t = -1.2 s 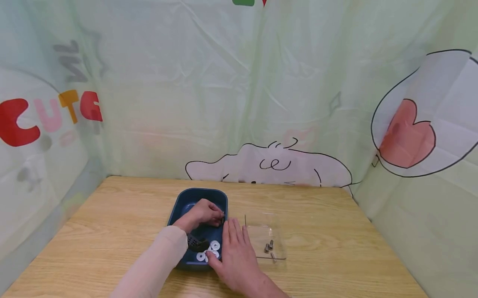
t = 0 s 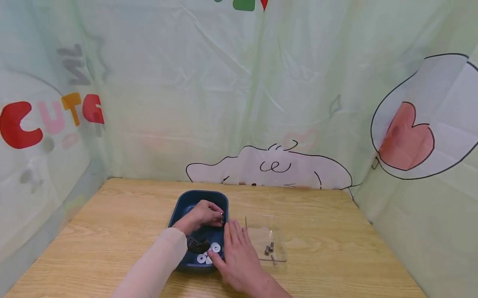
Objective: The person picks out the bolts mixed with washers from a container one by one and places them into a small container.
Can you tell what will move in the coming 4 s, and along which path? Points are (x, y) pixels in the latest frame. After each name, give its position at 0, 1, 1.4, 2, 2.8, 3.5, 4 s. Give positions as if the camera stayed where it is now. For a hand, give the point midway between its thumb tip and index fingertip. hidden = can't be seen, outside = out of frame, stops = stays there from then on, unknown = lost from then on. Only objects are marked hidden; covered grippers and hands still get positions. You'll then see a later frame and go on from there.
silver metal bolt: (222, 215) (223, 208) (230, 205) (242, 210) (256, 219) (263, 232) (267, 242)
left hand: (234, 213) (235, 203) (243, 202) (256, 206) (271, 214) (276, 222) (265, 212)

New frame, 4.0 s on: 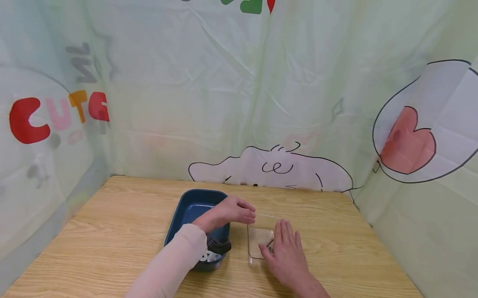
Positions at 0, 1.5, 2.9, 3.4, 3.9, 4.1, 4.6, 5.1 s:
left hand: (267, 212) (231, 205) (234, 211) (234, 213) (235, 214) (235, 215) (234, 210) (237, 205)
right hand: (280, 233) (228, 237) stops

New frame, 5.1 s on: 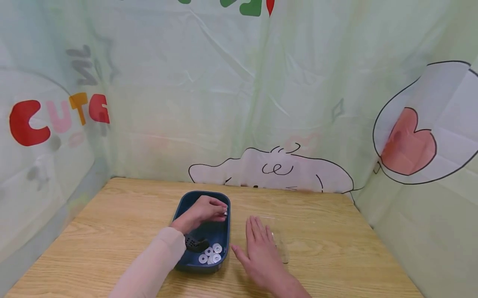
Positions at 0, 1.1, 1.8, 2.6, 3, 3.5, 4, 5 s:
silver metal bolt: (225, 213) (245, 215) (257, 218) (265, 226) (266, 244) stops
left hand: (237, 207) (259, 211) (271, 215) (278, 221) (276, 220) (264, 211) (247, 202) (222, 202)
right hand: (250, 231) (277, 231) (283, 234) unknown

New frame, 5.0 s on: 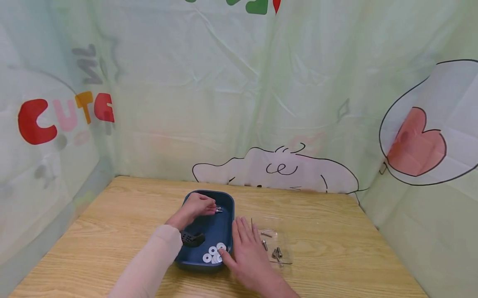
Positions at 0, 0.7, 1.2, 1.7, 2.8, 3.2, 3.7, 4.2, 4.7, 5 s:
silver metal bolt: (219, 208) (219, 208) (219, 208) (227, 216) (228, 219) (227, 216) (230, 209) (240, 209) (249, 214) (259, 218)
left hand: (226, 202) (225, 206) (231, 206) (237, 210) (239, 215) (239, 210) (243, 204) (252, 203) (263, 208) (273, 212)

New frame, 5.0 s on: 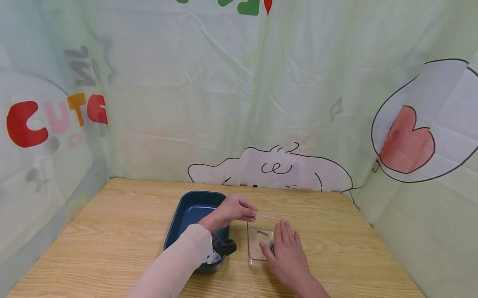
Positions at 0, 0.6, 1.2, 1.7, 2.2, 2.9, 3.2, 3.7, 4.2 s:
silver metal bolt: (254, 217) (265, 225) (269, 235) (254, 237) stops
left hand: (268, 211) (278, 220) (279, 224) (268, 213) (255, 207) (236, 203) (230, 204) (225, 206) (230, 210)

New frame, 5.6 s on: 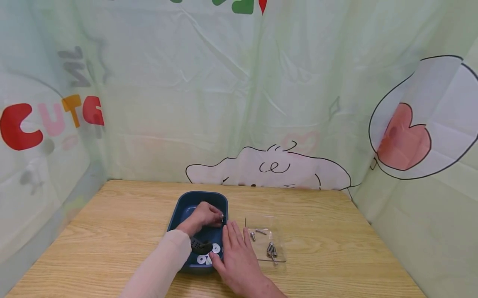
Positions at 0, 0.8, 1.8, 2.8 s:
silver metal bolt: (222, 217) (220, 215) (234, 211) (259, 223)
left hand: (233, 215) (232, 209) (248, 205) (273, 218)

